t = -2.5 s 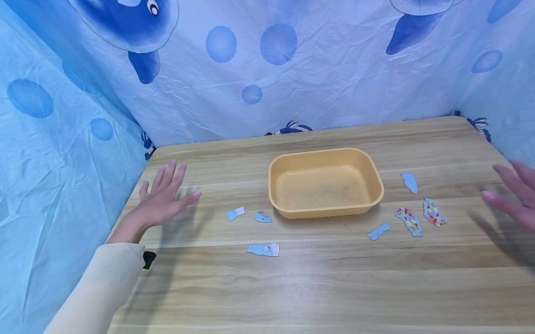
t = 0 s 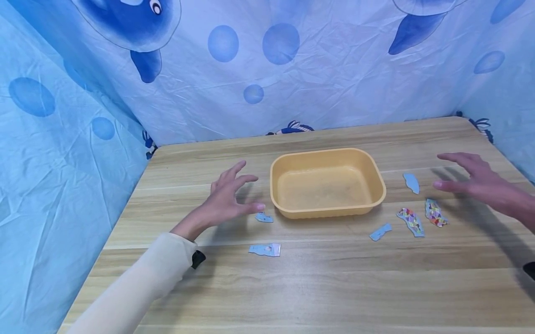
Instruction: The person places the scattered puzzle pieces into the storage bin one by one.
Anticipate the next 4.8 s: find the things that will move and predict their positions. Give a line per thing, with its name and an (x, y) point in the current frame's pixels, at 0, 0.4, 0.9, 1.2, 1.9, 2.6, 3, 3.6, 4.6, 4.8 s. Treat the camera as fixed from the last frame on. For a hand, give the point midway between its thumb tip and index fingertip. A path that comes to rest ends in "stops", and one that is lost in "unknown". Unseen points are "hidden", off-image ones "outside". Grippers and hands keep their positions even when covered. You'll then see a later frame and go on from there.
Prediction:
left hand: (256, 192) (263, 193) (268, 194) (269, 195) stops
right hand: (437, 168) (430, 168) (426, 168) unknown

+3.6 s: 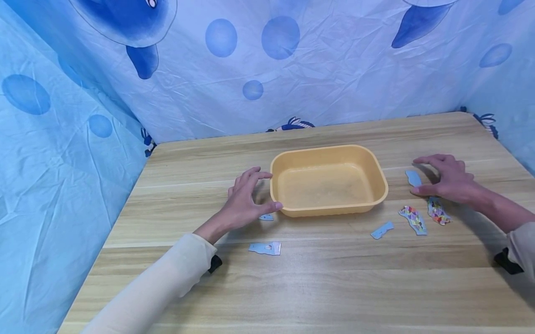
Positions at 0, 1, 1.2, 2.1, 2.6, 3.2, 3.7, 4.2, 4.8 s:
plain light blue puzzle piece: (414, 178) (415, 180) (415, 181) (419, 185) (421, 181) (418, 173) (412, 166) (407, 160) (390, 148)
right hand: (413, 175) (413, 182) (413, 182) (417, 187) (421, 182) (417, 173) (412, 166) (407, 160) (390, 147)

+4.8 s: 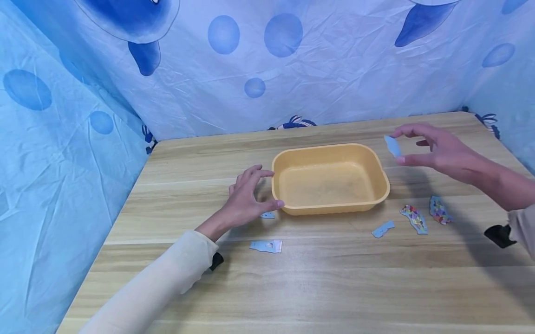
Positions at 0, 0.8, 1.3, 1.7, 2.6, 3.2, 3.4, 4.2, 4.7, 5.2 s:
plain light blue puzzle piece: (393, 147) (373, 141) (353, 144) (334, 148) (306, 158) (296, 176) (294, 177) (293, 180) stops
right hand: (393, 146) (371, 140) (350, 144) (332, 149) (304, 161) (293, 179) stops

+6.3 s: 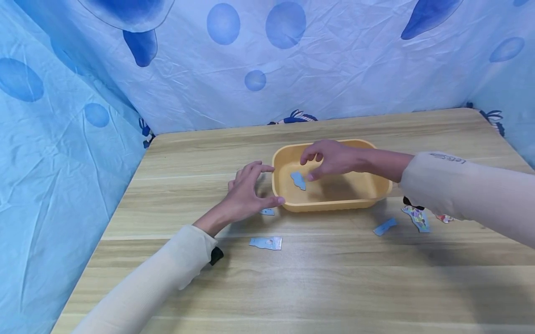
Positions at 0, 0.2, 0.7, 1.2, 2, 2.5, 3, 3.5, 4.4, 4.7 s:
right hand: (301, 173) (306, 171) (315, 165) (327, 160) (358, 149) (376, 149) (403, 146) (434, 147) (456, 167) (457, 175)

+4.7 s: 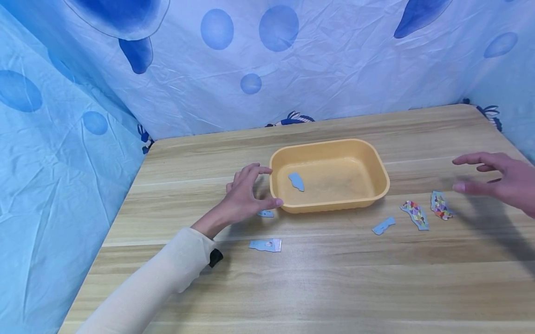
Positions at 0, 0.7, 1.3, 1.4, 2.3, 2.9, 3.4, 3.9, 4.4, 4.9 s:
right hand: (454, 172) (455, 185) (452, 193) (450, 195) (441, 203) (441, 206) (440, 207) (441, 208) stops

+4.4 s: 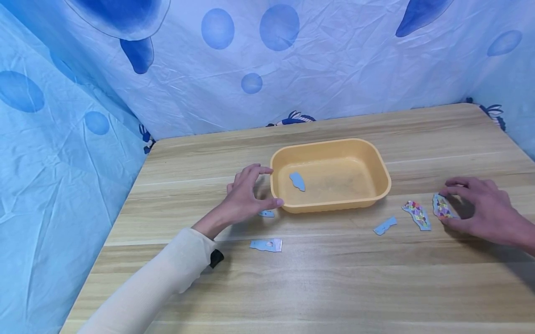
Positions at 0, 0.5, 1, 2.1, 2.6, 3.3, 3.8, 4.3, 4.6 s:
multicolored patterned puzzle piece: (443, 207) (444, 208) (447, 221) (445, 213) (446, 215) (452, 207) (456, 193) (454, 180) (450, 171)
right hand: (442, 210) (439, 210) (442, 210) (440, 216) (439, 217) (447, 207) (454, 194) (452, 179) (449, 171)

